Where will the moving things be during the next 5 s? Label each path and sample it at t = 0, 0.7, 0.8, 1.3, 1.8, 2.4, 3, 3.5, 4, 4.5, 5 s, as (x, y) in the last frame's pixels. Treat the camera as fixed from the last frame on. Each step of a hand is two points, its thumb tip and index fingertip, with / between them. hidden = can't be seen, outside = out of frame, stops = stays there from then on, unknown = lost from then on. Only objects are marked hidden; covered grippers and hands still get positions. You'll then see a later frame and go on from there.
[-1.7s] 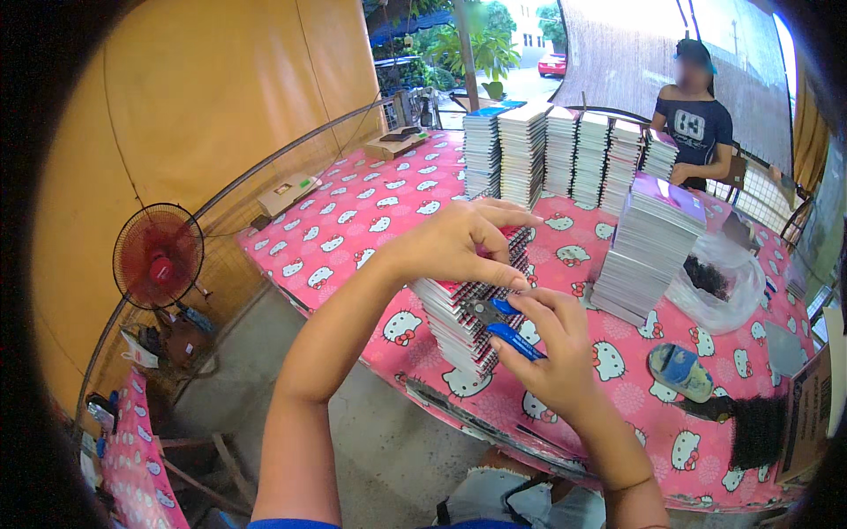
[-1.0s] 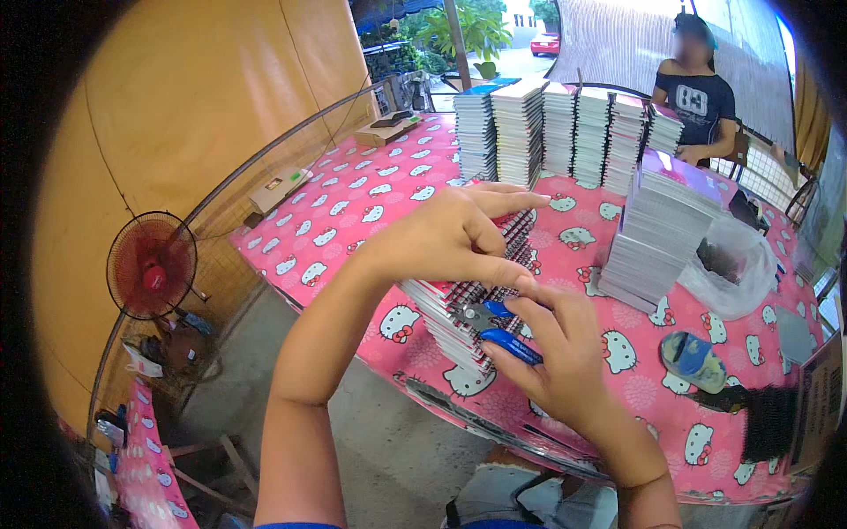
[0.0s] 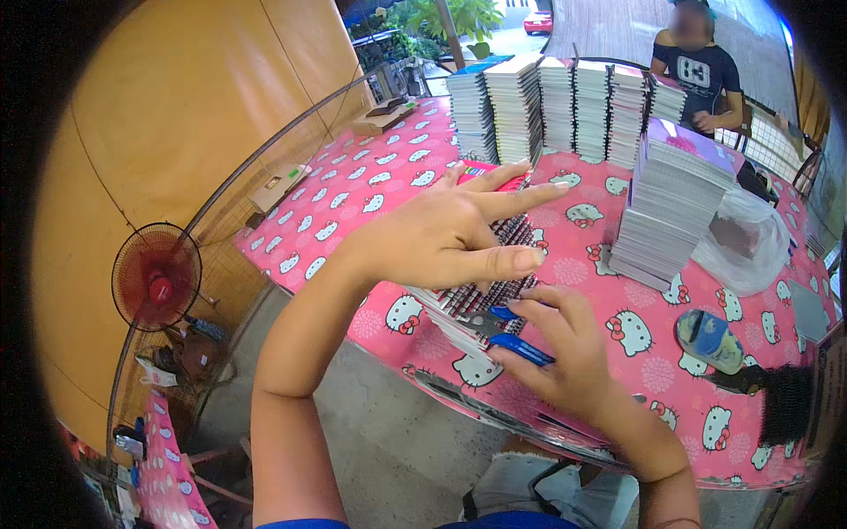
blue-handled wire cutters: (500, 331) (492, 331) (497, 332) (497, 335) (493, 341) (500, 335) (513, 340) (521, 341) (514, 339) (514, 343) (519, 350)
left hand: (521, 274)/(485, 277) (515, 286)/(479, 273) (512, 284)/(477, 270) (509, 277)/(475, 271) (503, 280)/(466, 267) (489, 281)/(453, 266) (494, 281)/(464, 268) (495, 284)/(459, 269) (492, 286)/(465, 270) (468, 276)/(461, 262) (468, 279)/(462, 263)
right hand: (496, 346)/(515, 306) (490, 354)/(506, 307) (494, 354)/(511, 310) (500, 343)/(501, 335) (502, 336)/(499, 345) (502, 341)/(501, 334) (512, 354)/(529, 316) (520, 360)/(534, 325) (515, 355)/(533, 327) (517, 364)/(529, 327) (521, 370)/(523, 346)

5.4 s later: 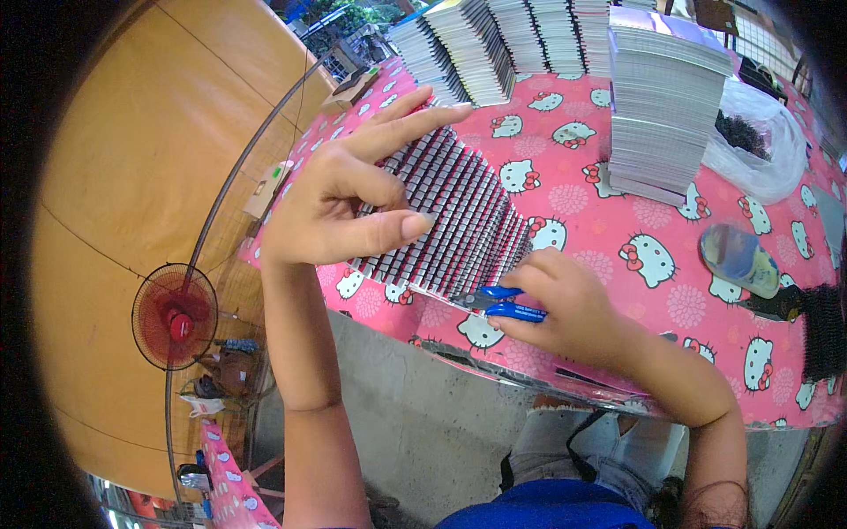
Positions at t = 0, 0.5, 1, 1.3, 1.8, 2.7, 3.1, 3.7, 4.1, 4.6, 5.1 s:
blue-handled wire cutters: (494, 302) (505, 305) (513, 309) (510, 306) (508, 306) (513, 305) (515, 306) (520, 315) (513, 312) (526, 312) (533, 315)
left hand: (404, 244)/(404, 225) (417, 238)/(388, 226) (418, 239)/(389, 227) (421, 249)/(387, 234) (405, 240)/(382, 225) (407, 237)/(387, 218) (399, 237)/(382, 220) (402, 242)/(398, 223) unknown
right hand: (504, 324)/(510, 286) (508, 320)/(520, 280) (521, 325)/(525, 286) (514, 318)/(527, 301) (520, 324)/(523, 287) (517, 322)/(526, 285) (520, 321)/(528, 287) (520, 331)/(533, 315) (515, 329)/(525, 306) (532, 329)/(540, 292) (534, 338)/(543, 302)

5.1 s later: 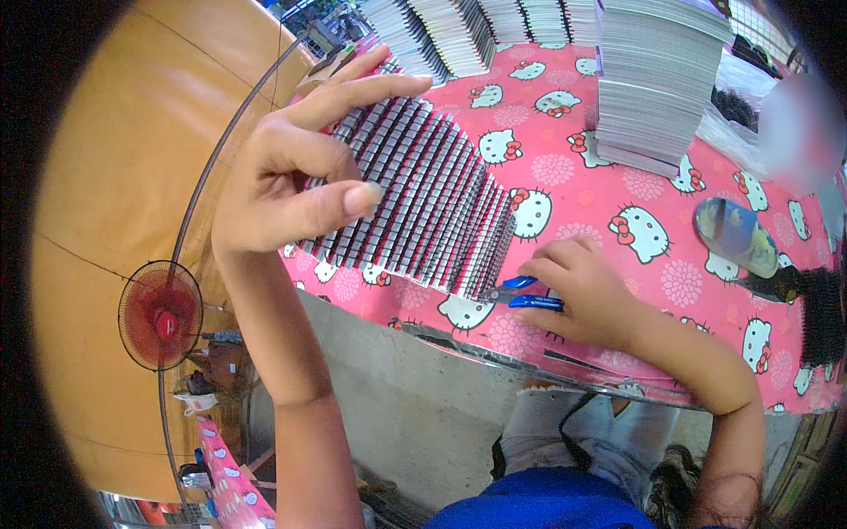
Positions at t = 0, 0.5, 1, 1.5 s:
right hand: (518, 318)/(527, 279) (509, 309)/(524, 280) (523, 315)/(529, 279) (513, 303)/(536, 310)

